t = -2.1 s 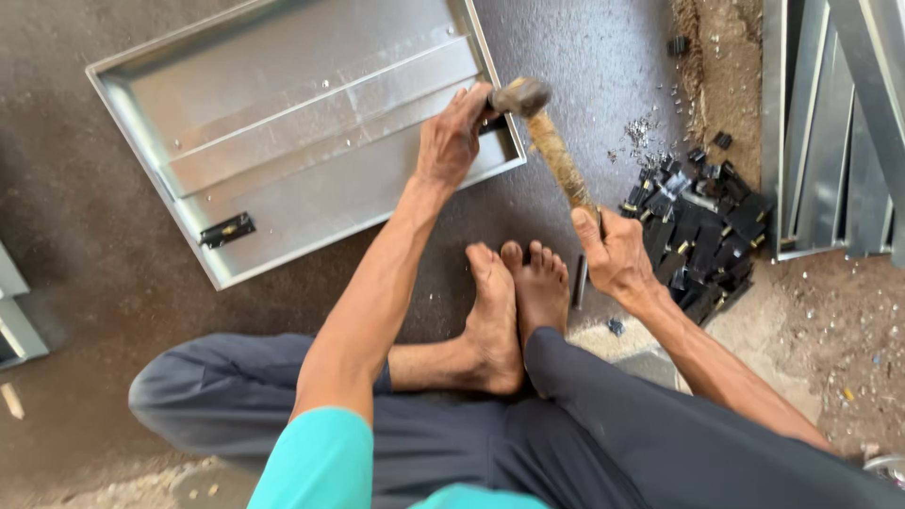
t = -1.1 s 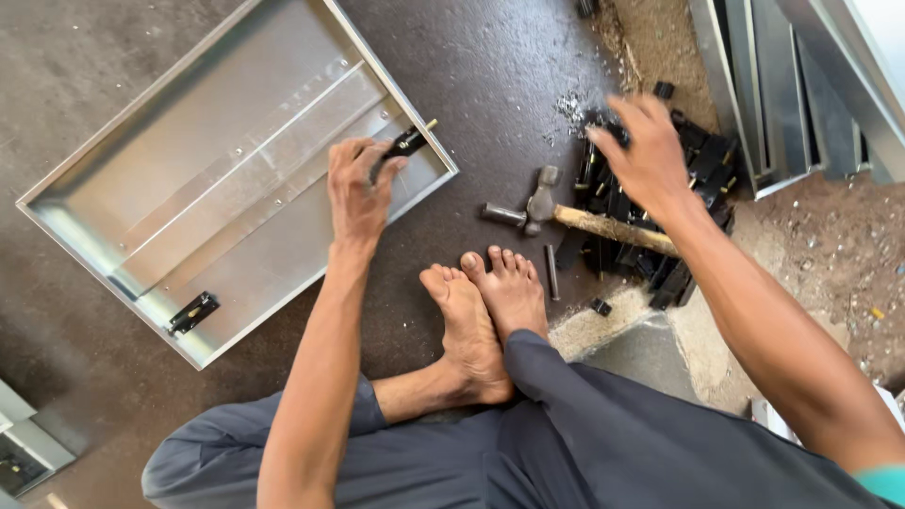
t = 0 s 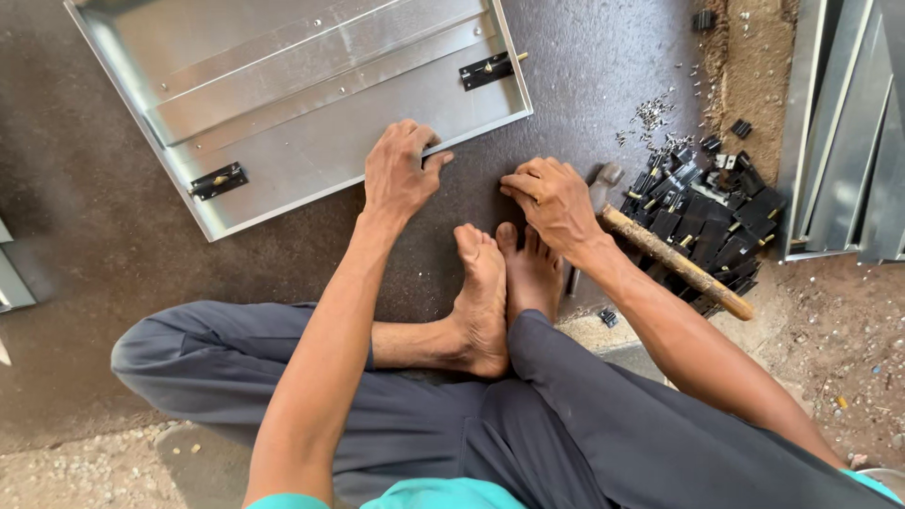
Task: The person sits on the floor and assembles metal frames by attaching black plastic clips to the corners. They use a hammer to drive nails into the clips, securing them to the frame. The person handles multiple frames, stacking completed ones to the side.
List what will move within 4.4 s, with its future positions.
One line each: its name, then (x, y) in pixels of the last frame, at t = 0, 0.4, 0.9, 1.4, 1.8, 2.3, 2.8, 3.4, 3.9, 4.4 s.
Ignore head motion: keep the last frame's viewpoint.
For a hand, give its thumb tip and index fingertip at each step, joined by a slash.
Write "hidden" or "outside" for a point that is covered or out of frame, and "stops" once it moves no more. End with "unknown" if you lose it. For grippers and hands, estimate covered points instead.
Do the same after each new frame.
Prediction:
ball-peen hammer with wooden handle: (658, 247) (658, 247) (629, 217) (558, 152) (534, 124) (541, 119) (573, 114) (524, 117) (555, 115) (574, 171)
metal tray frame with black clips: (304, 78) (232, 74) (295, 74) (292, 81) (286, 82) (286, 87) (280, 78) (291, 73) (309, 86) (298, 66)
left hand: (450, 153)/(434, 145) (446, 69)/(419, 54) (447, 137)/(433, 123) (448, 144)/(439, 133) (450, 143)/(438, 136) (449, 146)/(439, 135) (456, 25)/(438, 19) (473, 36)/(445, 12) (469, 40)/(451, 10) (467, 51)/(447, 38)
right hand: (510, 192)/(509, 181) (490, 91)/(498, 52) (629, 243)/(660, 215) (584, 212)/(591, 225) (557, 187)/(566, 204) (557, 190)/(570, 212) (570, 188)/(580, 209) (557, 181)/(568, 211) (579, 199)/(578, 213) (589, 241)/(600, 250)

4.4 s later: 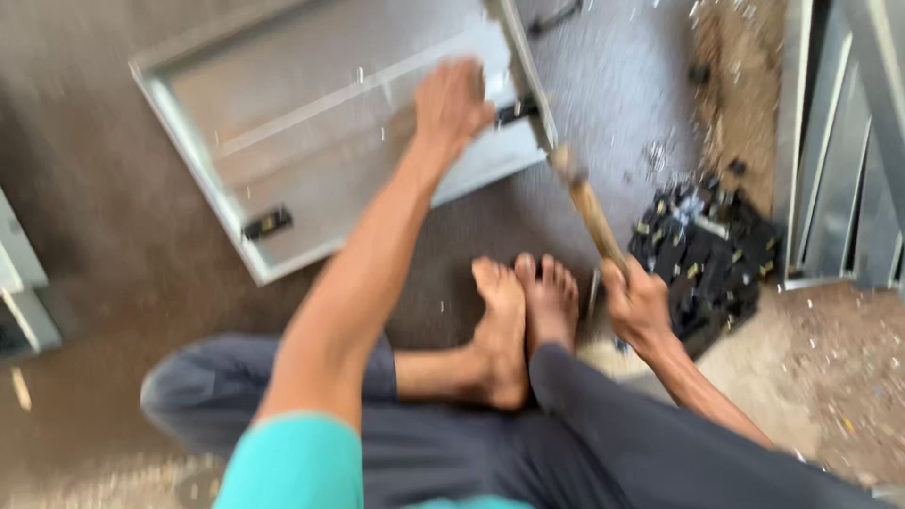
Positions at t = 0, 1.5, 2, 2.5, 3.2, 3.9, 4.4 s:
ball-peen hammer with wooden handle: (591, 212) (594, 252) stops
plain metal tray frame: hidden hidden outside outside (324, 122) stops
plain metal tray frame: hidden hidden hidden hidden (855, 182) outside outside
right hand: (608, 276)/(617, 284) (363, 263)/(348, 248) (876, 78)/outside outside (716, 184)/(753, 165) (904, 147)/outside (640, 215)/(668, 185)

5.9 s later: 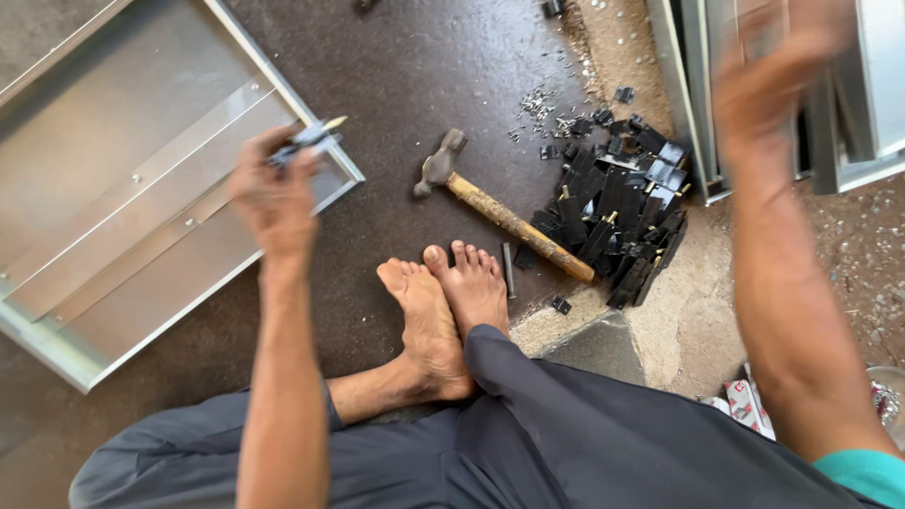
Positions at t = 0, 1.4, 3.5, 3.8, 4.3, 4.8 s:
black clip with brass pin: (304, 140) (423, 192) (409, 245) stops
left hand: (315, 148)/(301, 132) (372, 234)/(374, 224) outside outside outside outside
right hand: (702, 40)/(697, 31) (505, 155)/(507, 149) unknown

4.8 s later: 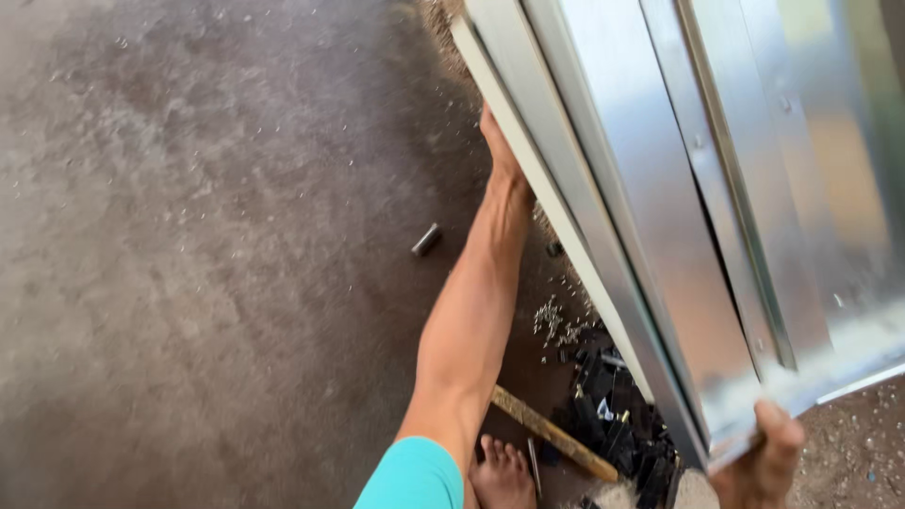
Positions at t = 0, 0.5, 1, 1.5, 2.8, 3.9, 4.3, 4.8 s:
stack of metal tray frames: (707, 198) (699, 240) (422, 264) (179, 190) (210, 203) hidden hidden hidden
black clip with brass pin: (475, 367) (475, 367) (475, 367) (475, 367) (475, 367) (456, 359) (348, 348) (354, 278)
left hand: (490, 88)/(532, 89) (494, 161)/(517, 168) (250, 317)/(283, 294) (152, 391)/(217, 349) (200, 282)/(211, 250) (457, 437)/(440, 389) (345, 398)/(330, 384) (328, 346)/(325, 337)
right hand: (757, 398)/(743, 380) (752, 448)/(749, 400) (593, 419)/(605, 353) (391, 244)/(388, 165) (324, 292)/(254, 292) (474, 414)/(468, 402) (579, 286)/(586, 277) (529, 270)/(524, 266)

